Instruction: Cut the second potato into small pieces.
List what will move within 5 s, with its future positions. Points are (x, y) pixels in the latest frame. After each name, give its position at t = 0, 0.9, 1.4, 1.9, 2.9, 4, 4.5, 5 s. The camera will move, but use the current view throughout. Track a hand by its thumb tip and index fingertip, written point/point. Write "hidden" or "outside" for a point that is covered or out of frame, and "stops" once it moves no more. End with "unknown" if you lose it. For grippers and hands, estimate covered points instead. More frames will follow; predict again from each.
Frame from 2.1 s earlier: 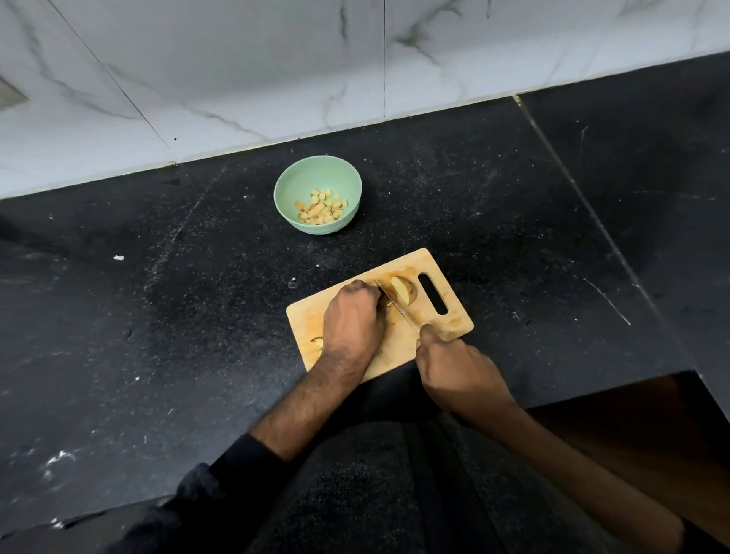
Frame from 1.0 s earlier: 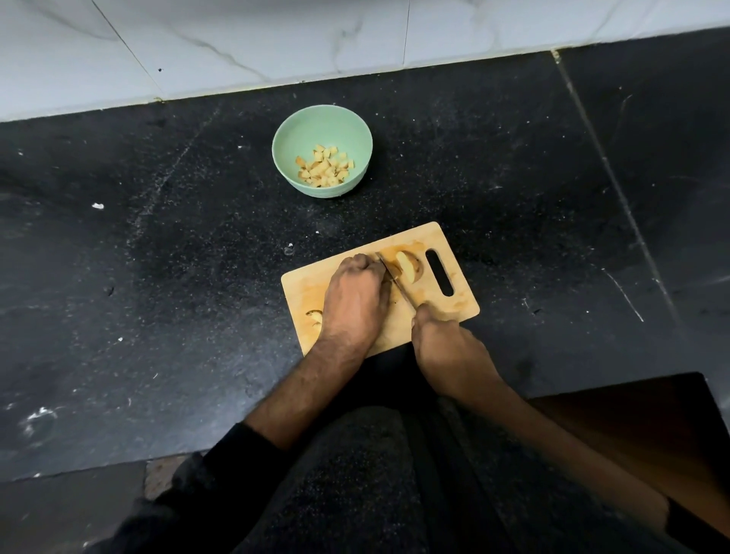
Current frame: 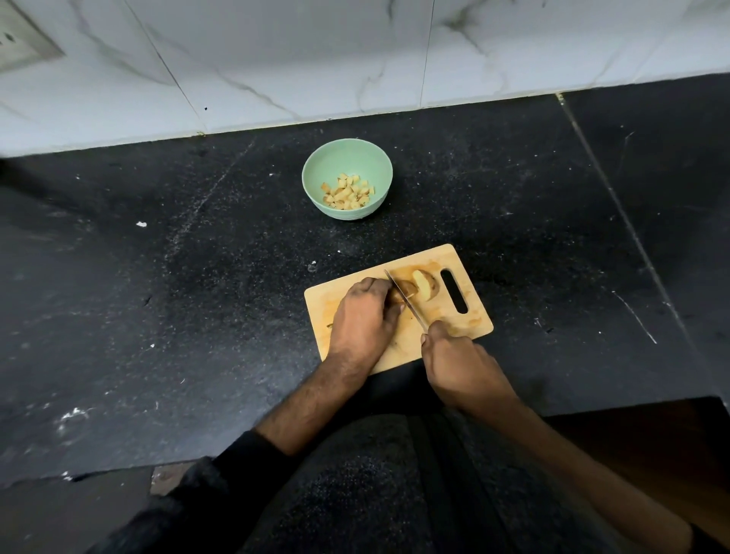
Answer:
kitchen knife with black handle: (409, 303) (411, 302) (405, 298) (417, 321) (419, 316) (416, 313) (410, 299) (406, 308)
left hand: (399, 304)/(390, 288) (394, 302)/(391, 299) (391, 302)/(391, 300) (395, 303)/(395, 297) (409, 311)/(407, 265) (400, 309)/(390, 272) (395, 307)/(379, 287) (395, 297)/(382, 291)
right hand: (423, 335)/(433, 343) (423, 332)/(427, 339) (421, 328)/(421, 327) (425, 346)/(435, 353) (419, 335)/(426, 336) (411, 338)/(431, 346) (414, 326)/(429, 331) (416, 337)/(424, 340)

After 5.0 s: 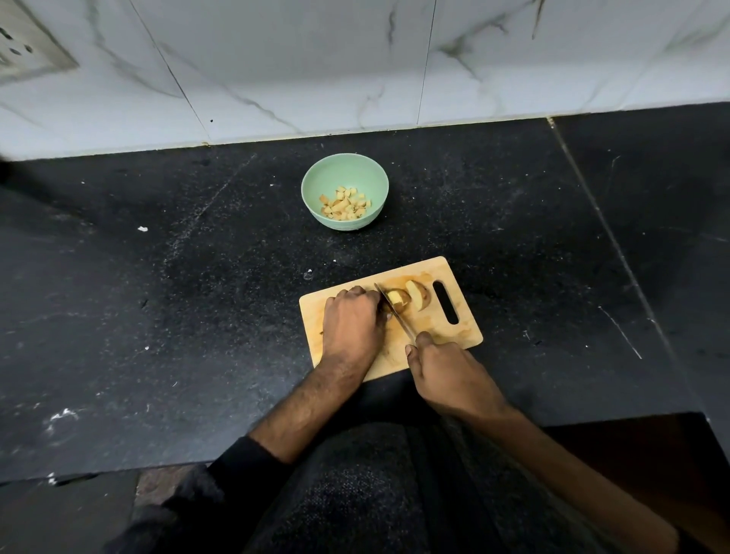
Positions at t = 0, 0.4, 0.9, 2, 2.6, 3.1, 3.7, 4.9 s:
kitchen knife with black handle: (398, 316) (400, 318) (397, 314) (402, 327) (408, 312) (407, 311) (425, 317) (405, 256)
left hand: (388, 306)/(376, 300) (382, 304)/(378, 305) (374, 307)/(380, 311) (379, 311)/(384, 312) (384, 310)/(379, 308) (402, 308)/(408, 289) (392, 290)/(398, 279) (401, 308)/(391, 284)
right hand: (407, 345)/(415, 349) (412, 348)/(414, 349) (411, 345)/(412, 347) (408, 355)/(419, 359) (418, 339)/(425, 343) (412, 327)/(420, 329) (440, 335)/(441, 333) (399, 288)/(407, 284)

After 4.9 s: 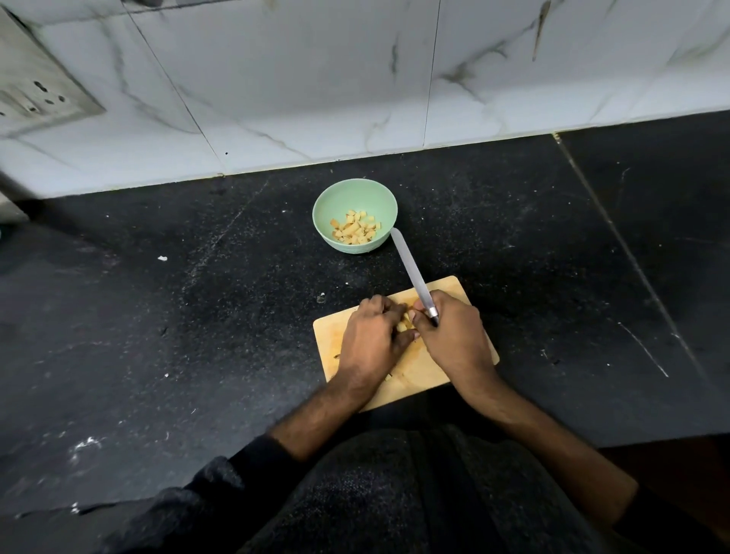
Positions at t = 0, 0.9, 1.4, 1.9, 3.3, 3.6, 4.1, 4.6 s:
kitchen knife with black handle: (416, 278) (412, 284) (407, 294) (391, 299) (420, 305) (420, 327) (413, 320) (426, 313)
left hand: (414, 329)/(403, 305) (413, 338)/(402, 303) (403, 346)/(407, 302) (395, 339)/(402, 313) (404, 329)/(398, 299) (407, 329)/(398, 296) (395, 320)/(399, 285) (405, 330)/(392, 287)
right hand: (411, 309)/(419, 306) (423, 314)/(427, 308) (420, 326)/(418, 295) (416, 321)/(409, 304) (430, 343)/(430, 333) (426, 367)/(427, 347) (426, 368)/(424, 337) (429, 350)/(434, 334)

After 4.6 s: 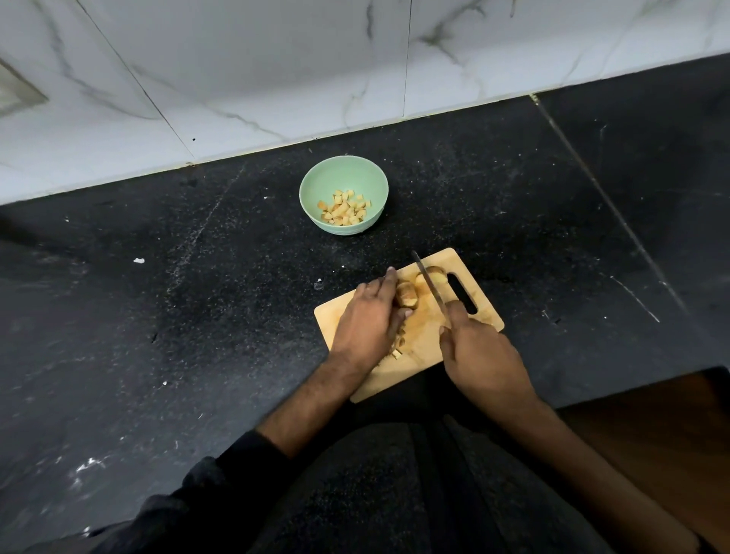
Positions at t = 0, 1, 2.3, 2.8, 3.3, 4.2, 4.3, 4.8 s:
kitchen knife with black handle: (432, 288) (428, 307) (419, 303) (419, 305) (413, 300) (437, 332) (436, 317) (413, 307)
left hand: (410, 308)/(392, 266) (408, 303)/(403, 289) (408, 298)/(401, 293) (409, 299)/(399, 296) (399, 305)/(400, 303) (411, 309)/(398, 290) (414, 314)/(398, 288) (403, 307)/(397, 297)
right hand: (439, 324)/(443, 309) (435, 339)/(441, 338) (426, 338)/(433, 339) (433, 341)/(436, 340) (432, 331)/(427, 328) (452, 368)/(458, 361) (448, 358)/(456, 353) (431, 345)/(431, 328)

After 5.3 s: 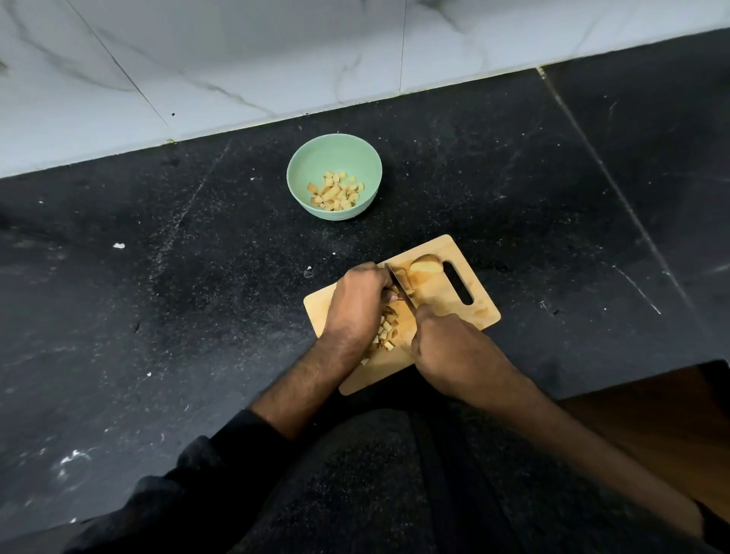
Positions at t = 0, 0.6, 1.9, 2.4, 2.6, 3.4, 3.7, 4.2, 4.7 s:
kitchen knife with black handle: (403, 292) (403, 305) (441, 304) (414, 298) (431, 284) (404, 274) (378, 267) (382, 263) (385, 279)
unpeeled potato half: (397, 281) (398, 282) (400, 285) (396, 287) (400, 287) (392, 297) (384, 297) (387, 305) (390, 306)
left hand: (388, 291)/(387, 292) (389, 290)/(387, 291) (387, 303)/(388, 289) (401, 303)/(385, 277) (415, 308)/(404, 261) (380, 298)/(388, 286) (365, 300)/(382, 291) (362, 299)/(373, 282) (393, 319)/(386, 296)
right hand: (412, 326)/(416, 321) (421, 343)/(417, 318) (461, 339)/(465, 334) (426, 341)/(430, 323) (443, 321)/(445, 305) (425, 310)/(422, 293) (390, 305)/(394, 281) (407, 303)/(400, 285) (401, 314)/(398, 294)

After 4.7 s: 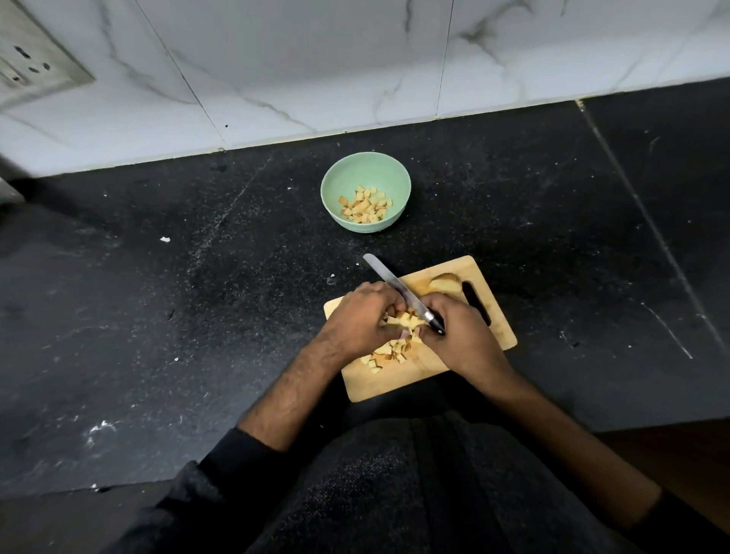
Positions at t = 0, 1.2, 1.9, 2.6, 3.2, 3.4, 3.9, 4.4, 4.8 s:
kitchen knife with black handle: (404, 292) (400, 279) (408, 271) (406, 275) (399, 289) (397, 286) (405, 283) (388, 283) (416, 287)
unpeeled potato half: (406, 320) (402, 317) (400, 312) (405, 322) (396, 331) (393, 330) (397, 334) (392, 327) (394, 328)
left hand: (408, 332)/(403, 310) (408, 320)/(397, 315) (394, 301)/(402, 302) (404, 320)/(398, 320) (397, 332)/(398, 317) (392, 331)/(385, 316) (392, 330)/(387, 320) (389, 333)/(380, 319) (359, 316)/(359, 307)
right hand: (416, 329)/(416, 309) (415, 315)/(415, 290) (402, 313)/(403, 298) (407, 312)/(415, 295) (395, 322)/(394, 311) (393, 328)/(392, 314) (403, 329)/(398, 318) (408, 324)/(402, 306) (437, 322)/(432, 306)

